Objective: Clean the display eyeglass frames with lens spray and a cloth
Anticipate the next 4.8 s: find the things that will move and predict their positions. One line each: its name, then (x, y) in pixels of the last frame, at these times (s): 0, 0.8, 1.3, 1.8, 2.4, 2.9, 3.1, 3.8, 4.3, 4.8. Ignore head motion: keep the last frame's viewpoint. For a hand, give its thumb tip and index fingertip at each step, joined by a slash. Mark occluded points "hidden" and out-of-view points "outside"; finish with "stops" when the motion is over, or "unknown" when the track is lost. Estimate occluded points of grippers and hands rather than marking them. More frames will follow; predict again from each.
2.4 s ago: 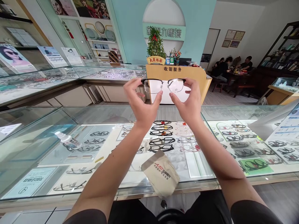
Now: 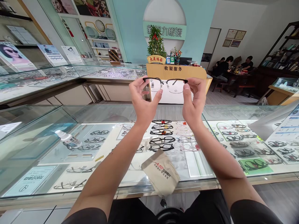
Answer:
black half-rim eyeglasses: (165, 85) (168, 87) (172, 91) (171, 91) (171, 95) (171, 89) (169, 87) (147, 113) (129, 140) (132, 140)
left hand: (163, 92)/(144, 80) (165, 94)/(147, 81) (167, 98)/(155, 80) (169, 99)/(159, 81) (171, 101)/(160, 80) (166, 95)/(169, 97) (172, 94)/(172, 98) (144, 114)/(143, 116) (126, 140)/(129, 140) (131, 140)/(133, 140)
right hand: (187, 88)/(186, 80) (190, 85)/(187, 81) (177, 91)/(176, 92) (174, 93)/(175, 97) (172, 96)/(173, 99) (174, 91)/(174, 94) (172, 93)/(170, 95) (185, 92)/(186, 95) (180, 112)/(182, 114) (190, 123)/(190, 124)

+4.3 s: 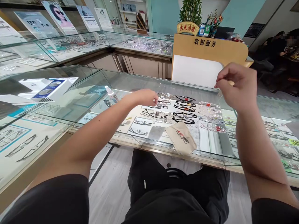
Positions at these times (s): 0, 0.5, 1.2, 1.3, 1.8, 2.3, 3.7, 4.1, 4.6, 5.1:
brown round eyeglasses: hidden hidden (165, 100) (165, 99) (198, 96) (201, 100) (196, 98) (194, 96) (188, 91) (198, 98)
left hand: (154, 105)/(155, 107) (156, 107)/(157, 108) (158, 101)/(160, 101) (158, 101)/(161, 101) (199, 99)/(195, 99) (200, 104)/(195, 103) (197, 100)/(194, 101) (196, 99)/(192, 100) (192, 93)/(188, 94) (201, 105)/(191, 102)
right hand: (217, 84)/(221, 86) (218, 103)/(217, 103) (218, 105)/(215, 105) (218, 105)/(215, 105) (203, 105)/(202, 105) (200, 104)/(200, 109) (198, 108)/(197, 100) (198, 108)/(198, 104) (196, 111)/(196, 111) (193, 111)/(193, 103)

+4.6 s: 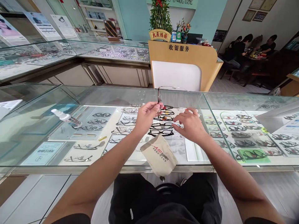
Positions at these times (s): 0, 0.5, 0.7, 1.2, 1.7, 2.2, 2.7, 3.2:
brown round eyeglasses: (159, 103) (170, 110) (172, 110) (178, 109) (185, 104) (191, 70) (167, 78) (167, 75)
small lens spray bottle: (67, 118) (67, 118) (67, 118) (53, 117) (72, 107) (123, 58) (150, 74) (151, 74)
left hand: (162, 105)/(160, 105) (173, 118)/(165, 114) (169, 114)/(161, 110) (70, 115)/(36, 114) (84, 107)/(79, 105) outside/(130, 75) (146, 55)/(151, 89) (146, 55)/(153, 88)
right hand: (172, 123)/(174, 122) (168, 124)/(166, 116) (170, 124)/(169, 117) (176, 118)/(175, 114) (181, 111)/(181, 109) (188, 75)/(183, 80) (169, 76)/(160, 86) (168, 73)/(160, 83)

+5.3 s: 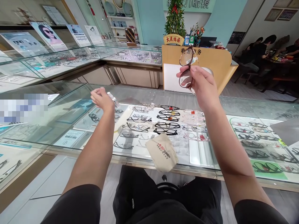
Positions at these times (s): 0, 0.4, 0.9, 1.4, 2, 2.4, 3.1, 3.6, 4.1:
brown round eyeglasses: (188, 67) (193, 65) (196, 66) (202, 62) (177, 73) (175, 76) (173, 78) (174, 78) (175, 81)
beige cleaning cloth: (162, 152) (165, 153) (163, 153) (163, 121) (163, 76) (167, 78) (168, 78) (170, 77) (170, 80)
left hand: (107, 80)/(102, 88) (154, 160)/(166, 152) (160, 166)/(171, 164) (173, 99)/(164, 105) (165, 61)/(164, 66) (168, 60)/(167, 69) (170, 64)/(164, 58) (174, 65)/(170, 74) (178, 74)/(171, 79)
right hand: (191, 63)/(178, 72) (198, 58)/(184, 70) (198, 62)/(189, 70) (207, 55)/(193, 68) (177, 71)/(172, 83) (174, 73)/(171, 86) (172, 74)/(168, 86) (174, 75)/(169, 87) (175, 78)/(170, 88)

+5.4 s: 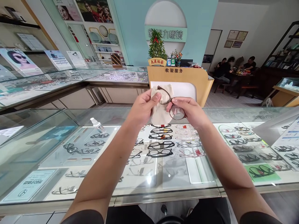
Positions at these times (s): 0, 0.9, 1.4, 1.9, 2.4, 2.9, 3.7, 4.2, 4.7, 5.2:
brown round eyeglasses: (171, 103) (171, 103) (171, 104) (165, 105) (176, 92) (175, 92) stops
beige cleaning cloth: (161, 105) (161, 105) (162, 106) (160, 106) (165, 109) (168, 112) (169, 113) (170, 109) stops
left hand: (164, 93)/(162, 98) (168, 100)/(166, 97) (165, 95)/(164, 100) (159, 86)/(161, 99) (163, 90)/(169, 97) (169, 95)/(176, 100) (179, 105)/(173, 109) (176, 100)/(175, 106) (174, 99)/(173, 107) (171, 95)/(173, 104)
right hand: (170, 99)/(167, 111) (169, 100)/(167, 112) (170, 98)/(167, 111) (165, 101)/(161, 114) (180, 90)/(170, 98) (180, 89)/(170, 95) (176, 89)/(167, 96) (177, 89)/(166, 95) (177, 90)/(166, 95) (175, 91)/(164, 96)

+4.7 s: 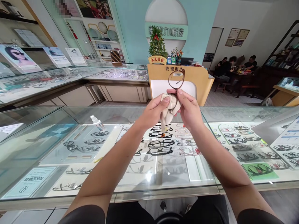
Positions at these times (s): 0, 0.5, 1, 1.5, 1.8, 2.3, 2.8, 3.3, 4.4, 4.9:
brown round eyeglasses: (175, 90) (174, 91) (172, 92) (171, 92) (173, 88) (174, 92) (194, 81) (190, 88) (183, 101) (167, 84)
beige cleaning cloth: (169, 110) (168, 108) (167, 107) (165, 104) (168, 107) (168, 108) (175, 130) (196, 175) (190, 177) (190, 177)
left hand: (174, 97)/(173, 105) (171, 93)/(174, 102) (170, 92)/(173, 100) (173, 93)/(171, 102) (171, 95)/(172, 101) (168, 91)/(169, 105) (187, 117)/(174, 127) (205, 176)/(197, 176) (180, 107)/(169, 87) (161, 91)/(148, 77)
right hand: (178, 88)/(167, 93) (176, 89)/(164, 94) (174, 92)/(164, 95) (172, 93)/(163, 94) (175, 92)/(170, 90) (175, 91)/(173, 94) (198, 79)/(193, 85) (193, 84)/(192, 92) (184, 95)/(186, 104) (179, 96)/(187, 82)

